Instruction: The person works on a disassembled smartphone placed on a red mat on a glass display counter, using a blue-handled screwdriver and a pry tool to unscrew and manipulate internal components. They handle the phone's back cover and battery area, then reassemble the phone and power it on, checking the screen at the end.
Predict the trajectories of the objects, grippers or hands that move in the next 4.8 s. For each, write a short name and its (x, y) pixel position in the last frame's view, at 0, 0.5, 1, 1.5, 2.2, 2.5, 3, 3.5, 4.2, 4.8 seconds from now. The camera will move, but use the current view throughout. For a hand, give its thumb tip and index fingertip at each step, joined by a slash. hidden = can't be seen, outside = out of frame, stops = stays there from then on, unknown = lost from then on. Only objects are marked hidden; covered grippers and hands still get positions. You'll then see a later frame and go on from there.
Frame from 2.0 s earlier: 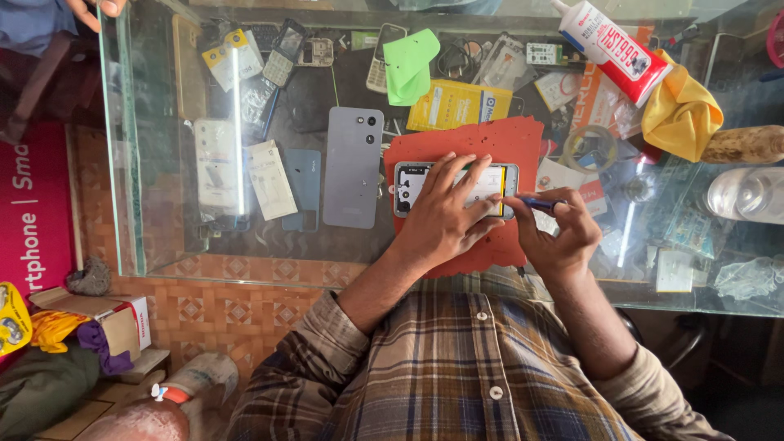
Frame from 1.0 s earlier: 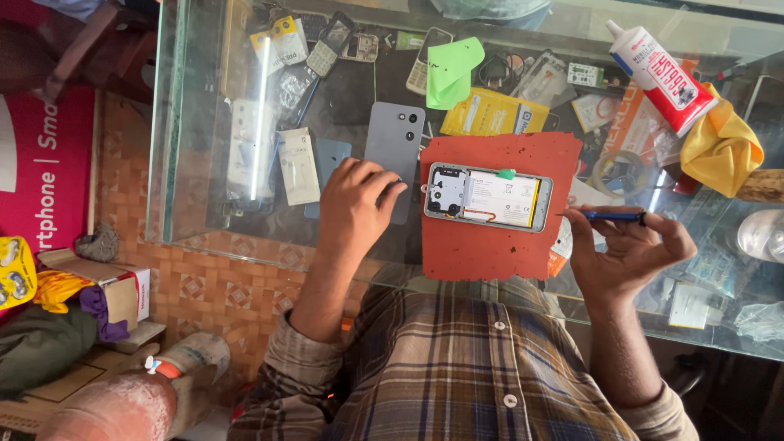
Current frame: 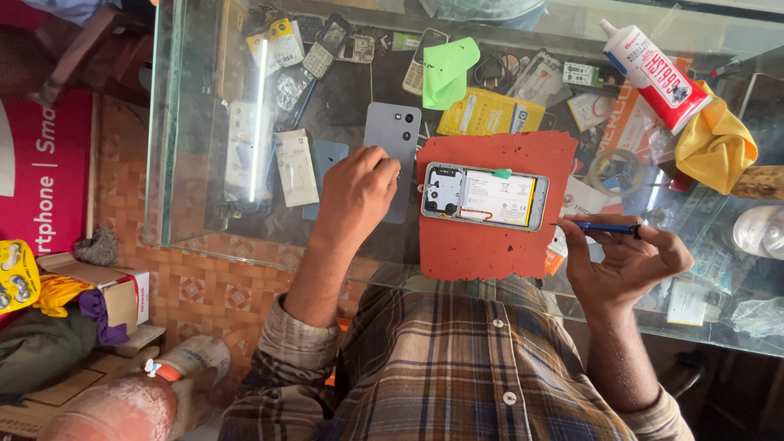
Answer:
blue-handled screwdriver: (600, 227) (596, 227) (598, 228) (594, 220) (493, 213) (495, 218) (467, 212) (454, 172) stops
left hand: (393, 176)/(392, 173) (394, 180)/(393, 183) (379, 167)/(380, 164) (391, 170)/(391, 171) (446, 213)/(423, 197) (461, 218)/(432, 194) (457, 209)/(430, 189) (433, 186)/(424, 165) (401, 177)/(393, 160) (409, 175)/(406, 171)
right hand: (568, 222)/(640, 230) (564, 224)/(639, 227) (566, 223)/(640, 228) (561, 220)/(633, 221) (473, 218)/(529, 214) (472, 219)/(527, 224) (468, 219)/(494, 217) (462, 177)/(472, 161) (451, 186)/(470, 172) (447, 181)/(464, 159)

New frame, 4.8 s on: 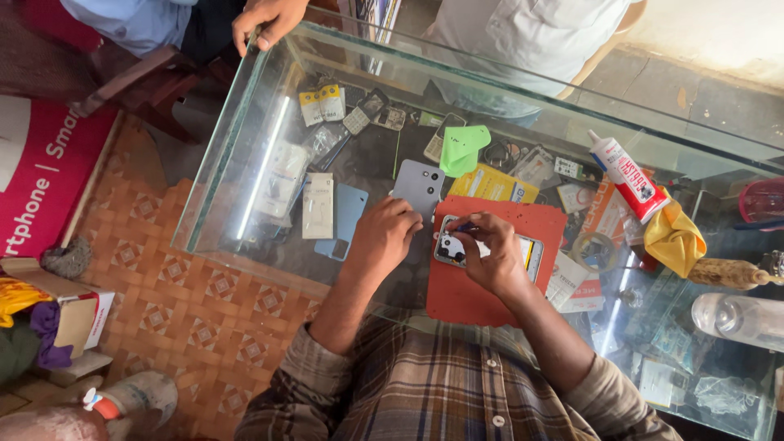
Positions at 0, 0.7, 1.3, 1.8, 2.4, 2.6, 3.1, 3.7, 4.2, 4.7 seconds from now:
blue-handled screwdriver: (463, 229) (463, 233) (462, 231) (478, 224) (485, 255) (482, 256) (478, 258) (475, 254) (461, 236) (459, 235)
left hand: (419, 226)/(416, 222) (415, 222)/(410, 217) (415, 236)/(398, 218) (429, 250)/(403, 231) (447, 259)/(417, 242) (449, 261)/(419, 243) (448, 258)/(417, 240) (447, 257)/(416, 239) (431, 247)/(416, 227) (430, 245)/(421, 230)
right hand: (452, 236)/(471, 218) (449, 237)/(479, 218) (447, 235)/(475, 220) (466, 232)/(500, 218) (471, 264)/(520, 258) (466, 265)/(512, 257) (465, 263)/(507, 264) (464, 260)/(502, 256) (460, 243)/(476, 233) (460, 243)/(473, 234)

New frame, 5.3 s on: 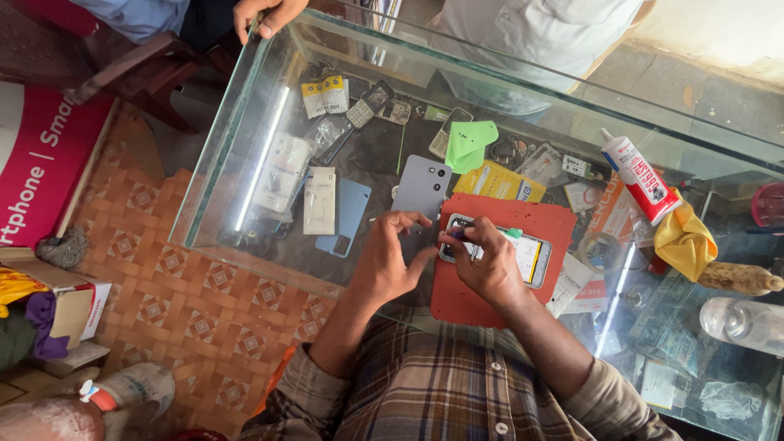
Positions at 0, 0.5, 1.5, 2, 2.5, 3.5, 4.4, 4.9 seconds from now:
blue-handled screwdriver: (457, 233) (452, 233) (449, 235) (448, 236) (449, 237) (574, 268) (569, 274) (539, 280)
left hand: (434, 253)/(412, 222) (448, 265)/(418, 227) (448, 265)/(415, 224) (450, 266)/(415, 225) (451, 268)/(417, 225) (415, 234)/(412, 234) (417, 231)/(414, 235) (434, 255)/(429, 250)
right hand: (448, 238)/(469, 226) (448, 241)/(463, 226) (442, 248)/(466, 225) (443, 243)/(469, 230) (446, 246)/(467, 231) (552, 273)/(614, 273) (550, 279)/(610, 278) (519, 286)/(581, 284)

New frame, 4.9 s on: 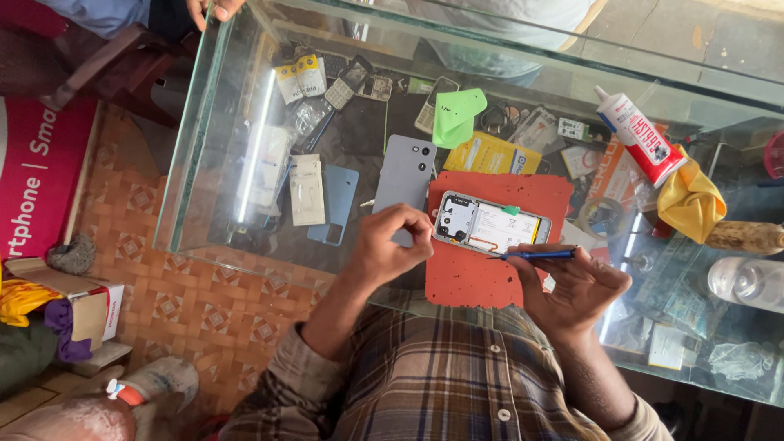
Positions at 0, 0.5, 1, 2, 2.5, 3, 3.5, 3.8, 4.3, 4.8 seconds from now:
blue-handled screwdriver: (537, 255) (512, 283) (498, 278) (453, 242) stops
left hand: (428, 236)/(422, 232) (458, 276)/(437, 265) (458, 272)/(432, 262) (439, 245)/(428, 229) (451, 245)/(426, 214) (452, 249)/(426, 216) (440, 248)/(424, 217) stops
right hand: (517, 262)/(580, 257) (486, 296)/(531, 279) (479, 285)/(531, 291) (459, 243)/(470, 241) (450, 244)/(463, 226) (455, 249)/(458, 233) (441, 246)/(461, 245) (439, 244)/(462, 240) (452, 244)/(456, 234) (437, 241)/(461, 237)

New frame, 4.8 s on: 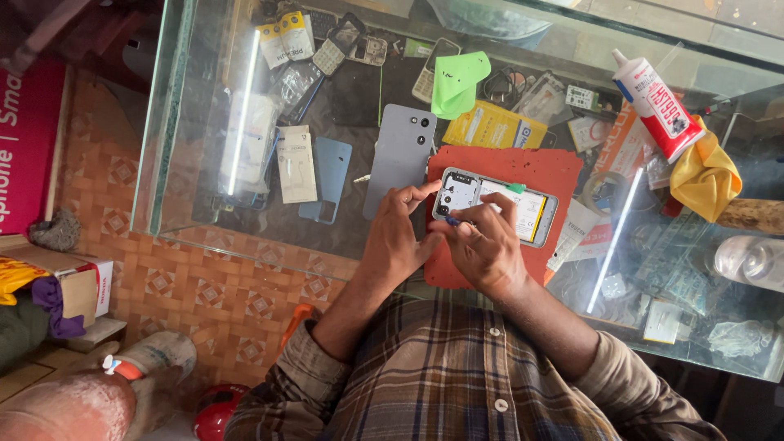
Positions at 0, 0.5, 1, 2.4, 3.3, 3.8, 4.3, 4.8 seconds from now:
blue-handled screwdriver: (453, 220) (456, 218) (454, 214) (550, 222) (529, 249) (517, 249) (473, 174) (463, 169)
left hand: (441, 228)/(421, 194) (430, 218)/(416, 188) (420, 138)/(412, 141) (402, 147)/(407, 151) (458, 235)/(432, 213) (463, 243)/(434, 220) (442, 182)/(430, 160) (435, 180)/(430, 158)
right hand: (435, 220)/(462, 217) (443, 220)/(472, 213) (440, 233)/(463, 221) (530, 227)/(591, 229) (499, 246)/(575, 260) (489, 249)/(565, 262) (473, 176)/(491, 171) (468, 176)/(479, 169)

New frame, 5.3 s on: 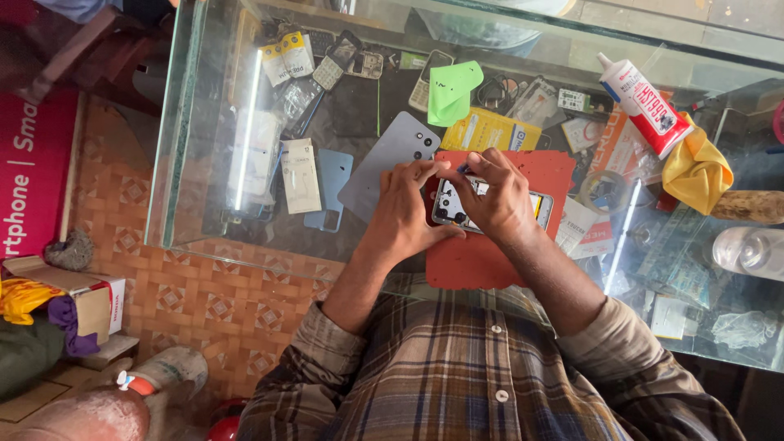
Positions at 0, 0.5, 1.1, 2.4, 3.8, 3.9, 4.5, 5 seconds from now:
opened smartphone: (492, 206) (492, 206) (492, 206) (492, 206) (510, 189) (510, 185) (495, 232) (494, 214)
blue-handled screwdriver: (464, 169) (457, 174) (460, 173) (463, 170) (661, 213) stops
left hand: (463, 238)/(439, 162) (464, 239)/(440, 166) (464, 239)/(441, 167) (463, 241)/(436, 166) (462, 201)/(459, 174) (460, 189)/(455, 169) (445, 223)/(440, 202) (422, 202)/(425, 191)
right hand: (447, 170)/(479, 150) (452, 175)/(468, 158) (448, 182)/(481, 165) (453, 183)/(480, 164) (555, 204)/(554, 182) (554, 197)/(559, 176) (553, 247)/(564, 223) (554, 266)/(577, 228)

